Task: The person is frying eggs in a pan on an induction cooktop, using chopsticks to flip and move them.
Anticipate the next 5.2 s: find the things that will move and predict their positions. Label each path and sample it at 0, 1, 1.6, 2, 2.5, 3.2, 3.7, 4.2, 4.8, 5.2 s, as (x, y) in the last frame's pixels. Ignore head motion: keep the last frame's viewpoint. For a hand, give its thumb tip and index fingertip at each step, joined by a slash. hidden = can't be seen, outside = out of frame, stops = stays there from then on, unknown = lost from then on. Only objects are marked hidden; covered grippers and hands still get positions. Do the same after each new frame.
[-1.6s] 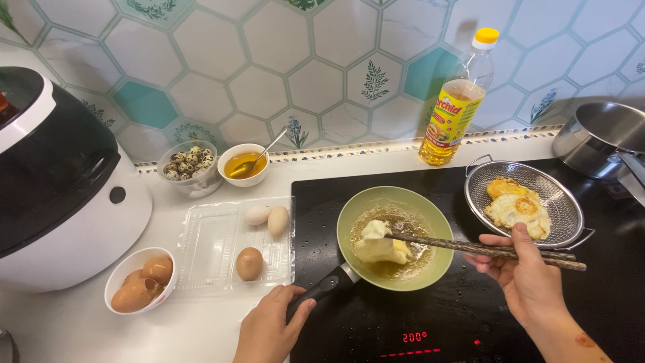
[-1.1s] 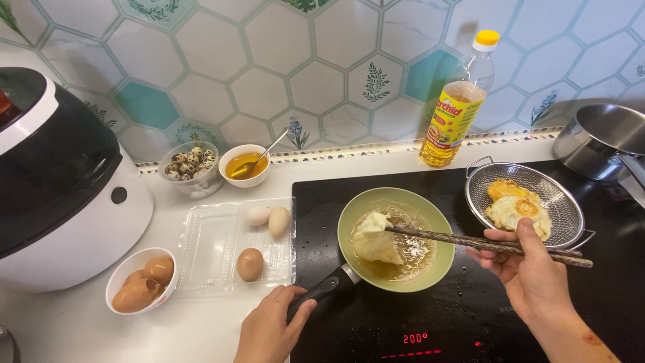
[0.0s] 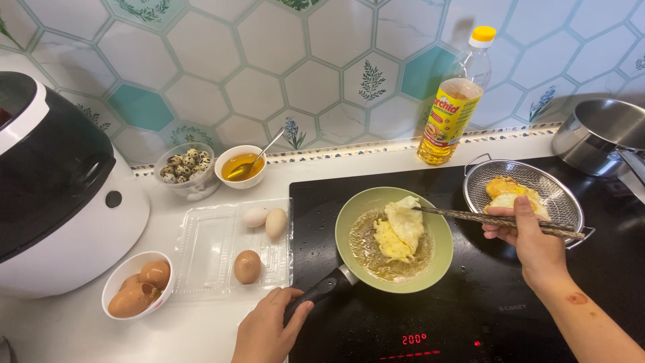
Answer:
pair of long dark chopsticks: (500, 222) (527, 225) (501, 248) (452, 256) (494, 248) (509, 266) (494, 274) (503, 267) (515, 270) (503, 253)
folded pale fried egg: (400, 230) (402, 239) (394, 241) (390, 235) (387, 233) (387, 235) (387, 235) (387, 235) (390, 234) (383, 231)
left hand: (309, 304)/(298, 295) (308, 303)/(298, 294) (309, 303)/(297, 294) (309, 303)/(299, 294) (307, 303)/(298, 294) (314, 297)/(303, 276) (314, 308)/(302, 288) stops
right hand: (523, 197)/(493, 210) (538, 198)/(520, 215) (505, 220)/(489, 238) (453, 240)/(440, 249) (491, 235)/(484, 235) (500, 260)/(495, 253) (480, 284)/(473, 266) (491, 278)/(484, 257) (507, 259)/(500, 257) (515, 239)/(506, 240)

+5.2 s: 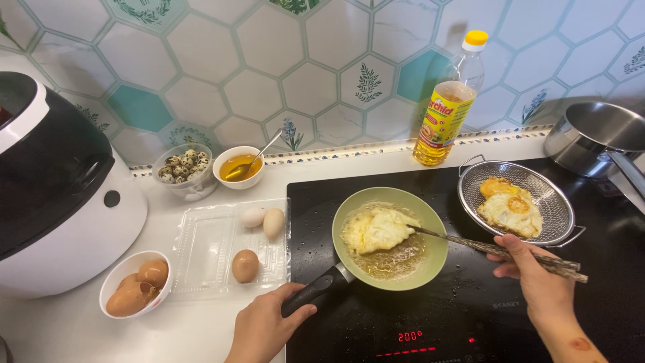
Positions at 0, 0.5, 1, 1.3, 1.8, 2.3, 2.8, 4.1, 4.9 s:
pair of long dark chopsticks: (498, 251) (479, 242) (489, 258) (485, 238) (453, 226) (465, 223) (480, 231) (480, 234) (516, 226)
folded pale fried egg: (380, 230) (375, 230) (376, 229) (376, 230) (369, 231) (369, 233) (375, 233) (376, 234) (406, 222)
right hand: (510, 237)/(501, 238) (484, 229)/(477, 233) (477, 262)/(475, 244) (485, 229)/(481, 229) (458, 212)/(458, 226) (493, 202)/(472, 219) (489, 212)/(477, 228) (512, 215)/(484, 229) (549, 204)/(516, 221)

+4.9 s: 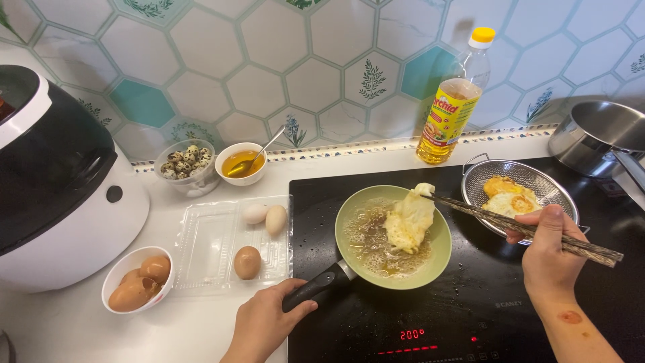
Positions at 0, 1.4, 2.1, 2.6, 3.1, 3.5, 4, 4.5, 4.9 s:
pair of long dark chopsticks: (520, 226) (483, 262) (428, 266) (465, 250) (440, 242) (452, 239) (488, 267) (506, 271) (475, 264)
folded pale fried egg: (409, 221) (381, 236) (380, 234) (386, 232) (387, 232) (396, 234) (395, 230) (396, 228) (394, 224)
right hand: (554, 204)/(520, 222) (474, 258)/(469, 250) (420, 275)/(417, 260) (460, 252)/(455, 240) (435, 250)/(431, 234) (447, 241)/(442, 230) (485, 269)/(475, 258) (495, 267)/(492, 260) (469, 270)/(461, 251)

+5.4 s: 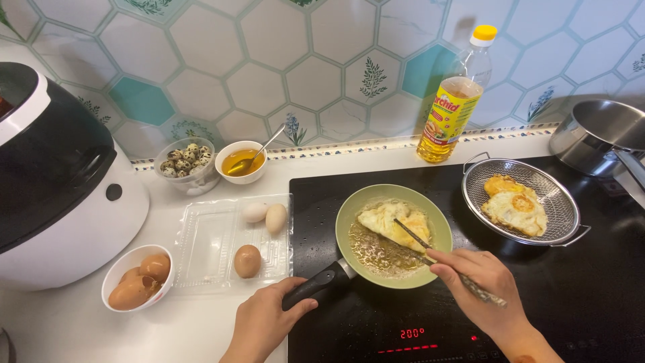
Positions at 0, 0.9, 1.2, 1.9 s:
pair of long dark chopsticks: (450, 266) (497, 244) (491, 247) (524, 257)
right hand: (433, 269)/(430, 251) (531, 223)/(493, 234) (512, 226)/(482, 236) (523, 254)/(517, 242)

